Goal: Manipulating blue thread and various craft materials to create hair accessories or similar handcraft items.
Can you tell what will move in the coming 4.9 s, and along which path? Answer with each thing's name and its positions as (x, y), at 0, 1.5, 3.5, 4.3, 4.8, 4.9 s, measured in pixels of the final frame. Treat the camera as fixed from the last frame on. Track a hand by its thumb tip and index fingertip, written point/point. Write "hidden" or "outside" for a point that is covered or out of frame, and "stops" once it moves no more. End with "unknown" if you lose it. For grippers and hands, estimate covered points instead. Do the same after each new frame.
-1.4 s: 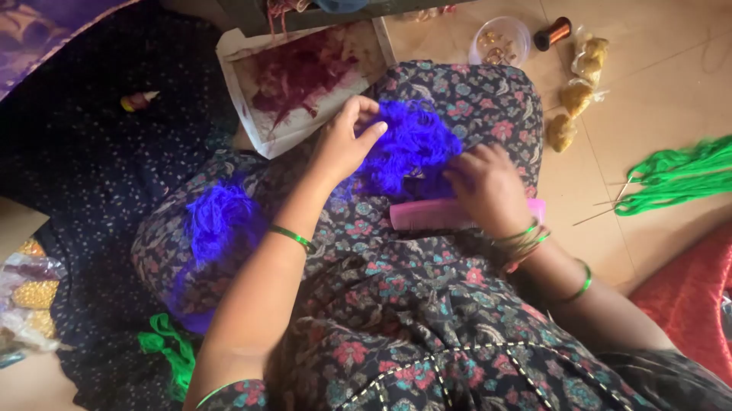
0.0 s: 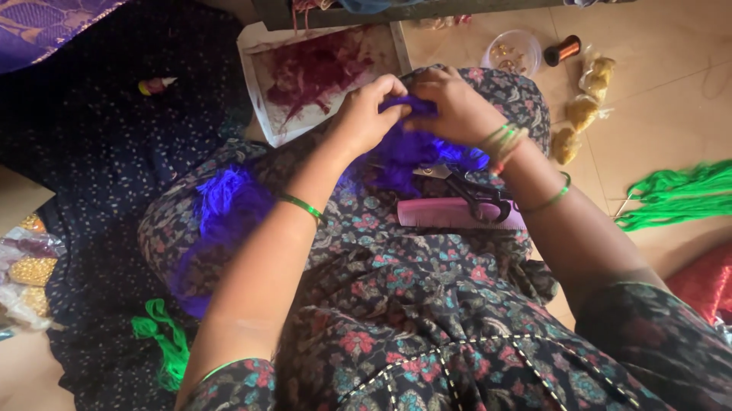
long blue thread bundle: (417, 139) (449, 114) outside (463, 76) (464, 95) (465, 100)
left hand: (407, 111)/(400, 94) (418, 165)/(384, 154) outside (300, 123)/(316, 104) (426, 142)/(433, 125) (385, 134)/(394, 131)
right hand: (411, 122)/(407, 94) (462, 62)/(460, 56) (391, 90)/(371, 75) (626, 59)/(609, 83) (514, 102)/(504, 117) (561, 104)/(548, 112)

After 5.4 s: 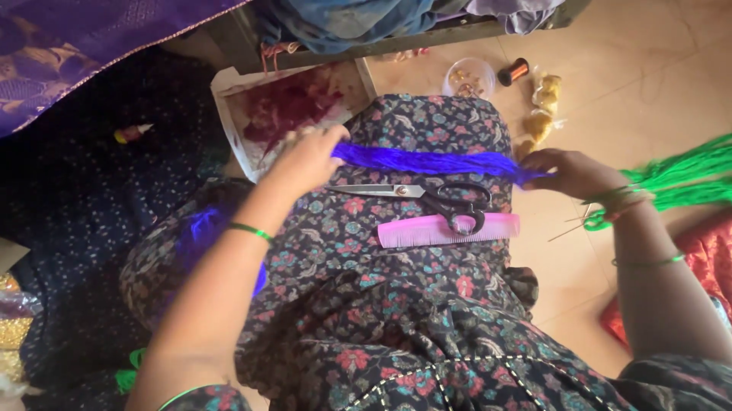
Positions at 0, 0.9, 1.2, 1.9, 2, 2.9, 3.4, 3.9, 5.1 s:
long blue thread bundle: (429, 162) (379, 176) stops
shorter blue thread bundle: (208, 240) (118, 290) (122, 313) (150, 272) (154, 289) (211, 278) (246, 274) (224, 272) (194, 319)
left hand: (338, 161)/(340, 139) (219, 294)/(198, 277) (260, 294)/(241, 284) (110, 374)/(111, 367) (121, 375)/(106, 362) (252, 219)/(277, 218) (301, 219)/(315, 242) (309, 228)/(331, 230) (342, 259)/(328, 250)
right hand: (525, 185)/(520, 170) (261, 274)/(233, 270) (273, 268)/(261, 265) (303, 143)/(311, 155) (319, 180)/(322, 186) (339, 263)/(331, 250) (333, 197)/(332, 195) (325, 239)/(302, 207) (341, 251)/(284, 217)

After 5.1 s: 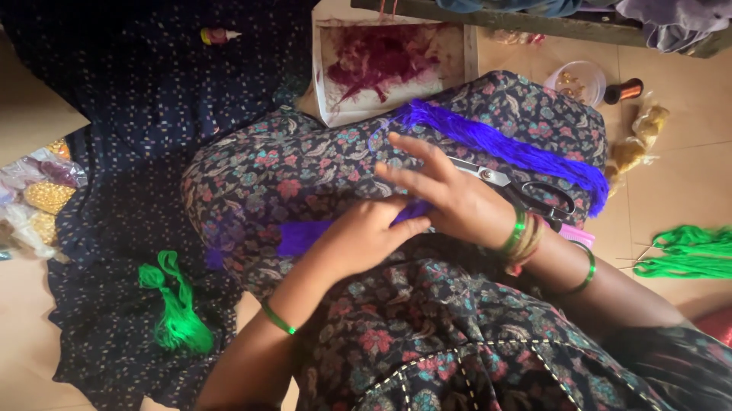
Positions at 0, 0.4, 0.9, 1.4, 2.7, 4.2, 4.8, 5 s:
shorter blue thread bundle: (343, 226) (427, 221) (420, 181) (425, 169) (325, 181) (387, 204) (368, 195) (372, 191)
left hand: (427, 222)/(410, 209) (405, 196)/(415, 192) (384, 189)/(376, 188) (465, 199)/(450, 176) (145, 135)/(184, 150) (385, 197)/(387, 201) (371, 183)/(394, 190) (383, 191)/(397, 194)
right hand: (418, 216)/(383, 163) (440, 203)/(398, 203) (509, 119)/(464, 115) (468, 169)/(422, 150) (428, 204)/(430, 230) (407, 217)/(405, 202) (403, 188)/(377, 164) (406, 203)/(388, 168)

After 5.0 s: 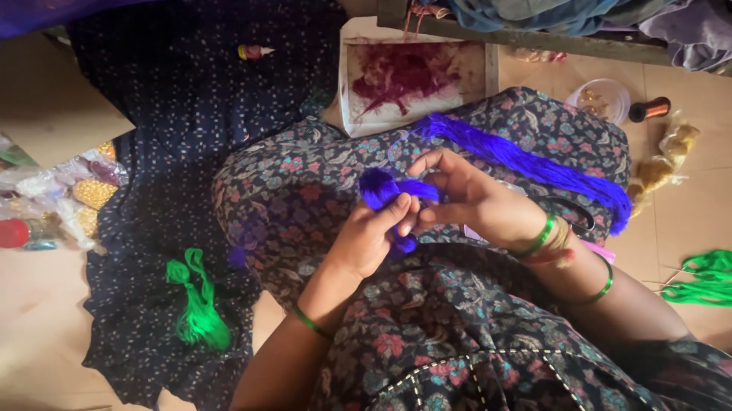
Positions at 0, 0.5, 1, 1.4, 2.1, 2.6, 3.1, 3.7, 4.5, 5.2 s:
shorter blue thread bundle: (392, 196) (416, 236) (428, 228) (430, 257) (434, 196) (462, 195) (210, 198) (128, 277) stops
small blue thread scrap: (238, 256) (238, 256) (238, 256) (238, 256) (238, 256) (238, 256) (238, 256) (238, 256) (292, 172) (417, 84)
left hand: (403, 197)/(417, 200) (434, 229)/(428, 248) (441, 231)/(438, 235) (434, 242)/(428, 263) (405, 204)/(410, 206) (416, 239)/(412, 247) (156, 229)/(171, 230) (161, 231)/(142, 219) (287, 159)/(285, 156) (380, 109)/(382, 30)
right hand: (426, 208)/(409, 174) (421, 241)/(388, 212) (436, 233)/(405, 196) (437, 251)/(396, 216) (489, 158)/(452, 176) (516, 120)/(495, 149) (498, 164)/(495, 167) (494, 134)/(495, 133) (544, 135)/(540, 139) (636, 166)/(642, 158)

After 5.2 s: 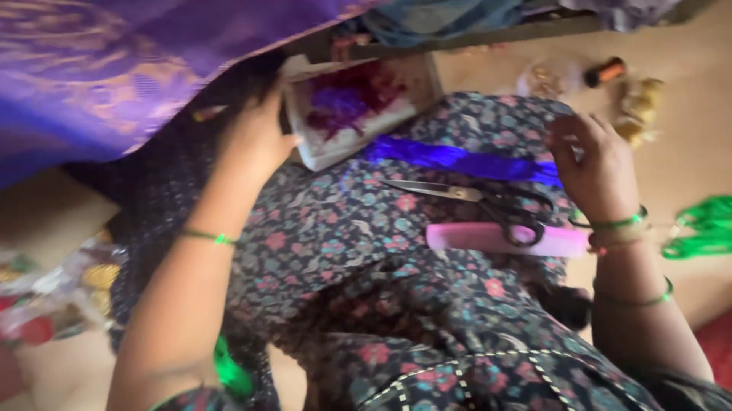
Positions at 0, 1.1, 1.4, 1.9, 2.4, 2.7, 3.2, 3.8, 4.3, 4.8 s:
long blue thread bundle: (469, 161) (482, 169) (494, 171) (425, 179) (483, 163) (477, 160) (485, 156) (487, 172) (481, 166) (490, 168)
pink comb: (506, 239) (506, 239) (506, 239) (506, 239) (506, 239) (506, 239) (576, 277) (541, 136) (621, 111) (565, 110)
left hand: (297, 141)/(274, 71) (464, 169)/(461, 160) (485, 179)/(483, 163) (395, 188)/(389, 132) (454, 181)/(449, 173) (440, 167)/(443, 160) (472, 147)/(482, 120) (466, 166)/(481, 167) (448, 159)/(460, 165) (467, 171)/(479, 177)
right hand: (548, 139)/(551, 130) (508, 240)/(509, 216) (510, 203)/(518, 159) (501, 209)/(489, 196) (590, 139)/(579, 155) (557, 211)/(549, 194) (620, 300)/(609, 278) (572, 176)/(584, 167) (612, 167)/(613, 172) (588, 165)/(588, 163)

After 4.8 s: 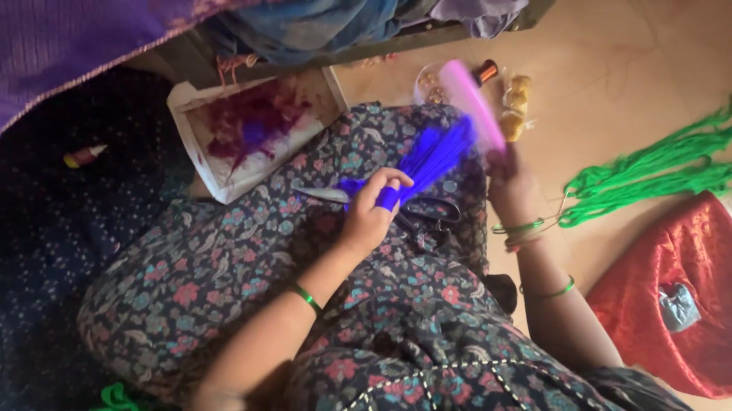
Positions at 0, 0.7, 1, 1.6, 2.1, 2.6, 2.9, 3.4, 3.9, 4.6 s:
long blue thread bundle: (417, 171) (416, 170) (408, 171) (405, 179) (355, 180) (190, 166) (228, 185) (470, 97) (491, 129) (422, 139)
pink comb: (474, 108) (543, 103) (483, 113) (442, 154) (524, 114) (397, 246) (397, 246) (397, 246) (397, 246) (408, 241)
left hand: (396, 178)/(408, 183) (392, 182)/(403, 184) (381, 180)/(392, 184) (376, 177)/(387, 180) (319, 163)/(333, 165) (196, 143)/(206, 123) (200, 162)/(204, 138) (273, 155)/(269, 132) (369, 185)/(381, 197) (382, 155)/(388, 175)
right hand: (502, 156)/(502, 153) (530, 151)/(527, 156) (512, 164)/(510, 160) (504, 182)/(503, 180) (540, 161)/(537, 163) (393, 211)/(379, 181) (255, 230)/(239, 205) (607, 82)/(612, 114) (441, 183)/(436, 192) (431, 230)/(428, 211)

